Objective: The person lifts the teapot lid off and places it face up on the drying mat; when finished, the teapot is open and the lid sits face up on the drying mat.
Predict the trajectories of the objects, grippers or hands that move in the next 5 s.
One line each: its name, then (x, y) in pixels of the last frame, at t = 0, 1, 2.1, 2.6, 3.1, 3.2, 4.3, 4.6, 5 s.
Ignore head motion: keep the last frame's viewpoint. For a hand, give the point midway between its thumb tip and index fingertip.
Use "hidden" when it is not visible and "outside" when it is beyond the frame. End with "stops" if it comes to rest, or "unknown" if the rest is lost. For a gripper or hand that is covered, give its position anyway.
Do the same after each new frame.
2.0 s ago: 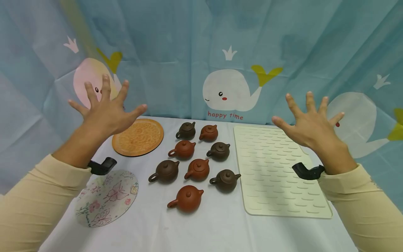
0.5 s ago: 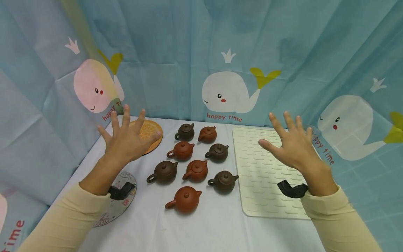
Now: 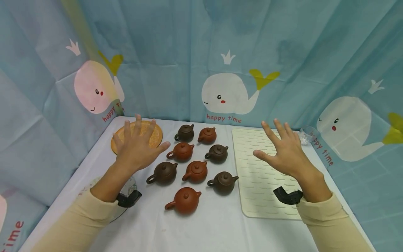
left hand: (156, 132) (182, 151) (206, 170) (209, 176) (211, 180) stops
right hand: (257, 138) (241, 156) (225, 170) (222, 176) (220, 179) (220, 179) (228, 173) (226, 169) (227, 172)

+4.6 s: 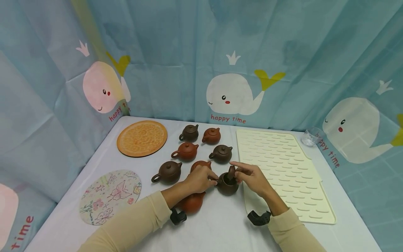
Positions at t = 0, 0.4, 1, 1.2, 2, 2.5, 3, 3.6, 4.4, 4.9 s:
dark brown teapot lid: (232, 173) (234, 172) (240, 171) (245, 173) (275, 179) (290, 186) (304, 198) (305, 203) stops
left hand: (215, 182) (215, 182) (215, 183) (215, 183) (214, 182) (215, 182) (214, 182) (215, 183) (214, 178) (208, 169)
right hand: (230, 169) (232, 172) (237, 172) (242, 174) (273, 180) (288, 188) (302, 197) (303, 204) (306, 200) (303, 192)

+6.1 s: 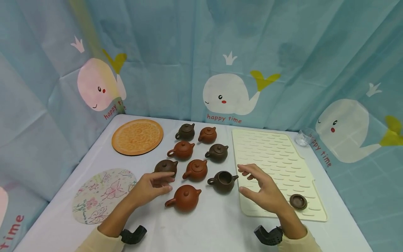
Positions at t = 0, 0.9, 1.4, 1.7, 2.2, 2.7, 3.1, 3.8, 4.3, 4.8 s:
large red clay teapot lid: (186, 193) (186, 193) (186, 193) (186, 193) (187, 189) (192, 187) (202, 183) (237, 180) (259, 184) (270, 190)
left hand: (168, 183) (164, 202) (168, 204) stops
right hand: (235, 179) (186, 189) (179, 195) (179, 195) (185, 191) (192, 185) (202, 178) (231, 182) (255, 186) (266, 191)

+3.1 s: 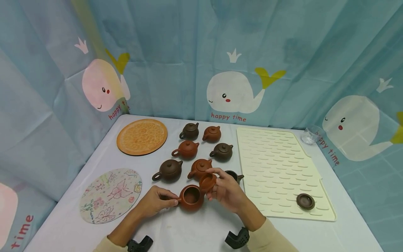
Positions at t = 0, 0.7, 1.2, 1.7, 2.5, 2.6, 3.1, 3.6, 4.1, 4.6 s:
large red clay teapot lid: (208, 183) (243, 180) (265, 184) (277, 190) (276, 200) (277, 201) (281, 204) (279, 204) (275, 201) (273, 199)
left hand: (174, 203) (174, 203) (174, 203) (174, 203) (173, 203) (174, 202) (170, 195) (171, 200) (172, 203) (172, 203)
right hand: (207, 179) (237, 182) (261, 186) (272, 191) (272, 201) (272, 201) (273, 203) (272, 203) (269, 201) (268, 198)

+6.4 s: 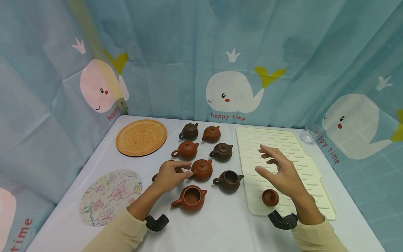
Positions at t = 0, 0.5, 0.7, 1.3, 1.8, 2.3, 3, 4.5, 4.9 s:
small red clay teapot lid: (202, 165) (202, 165) (202, 165) (202, 165) (202, 166) (201, 166) (201, 162) (230, 155) (244, 156)
right hand: (256, 158) (227, 154) (216, 155) (198, 160) (196, 166) (196, 164) (199, 161) (224, 156) (240, 159)

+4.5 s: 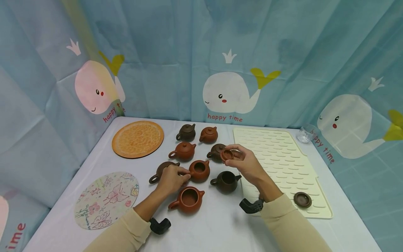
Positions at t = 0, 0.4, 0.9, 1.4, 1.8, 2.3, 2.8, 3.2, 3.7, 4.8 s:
small red clay teapot lid: (227, 155) (241, 157) (262, 159) (279, 165) (286, 171) (290, 178) (290, 182) stops
left hand: (185, 176) (186, 176) (186, 176) (186, 176) (186, 176) (186, 176) (186, 176) (186, 176) (186, 176) (156, 156)
right hand: (221, 157) (237, 159) (259, 162) (276, 167) (282, 172) (286, 180) (288, 184) (287, 183) (287, 182) (288, 159)

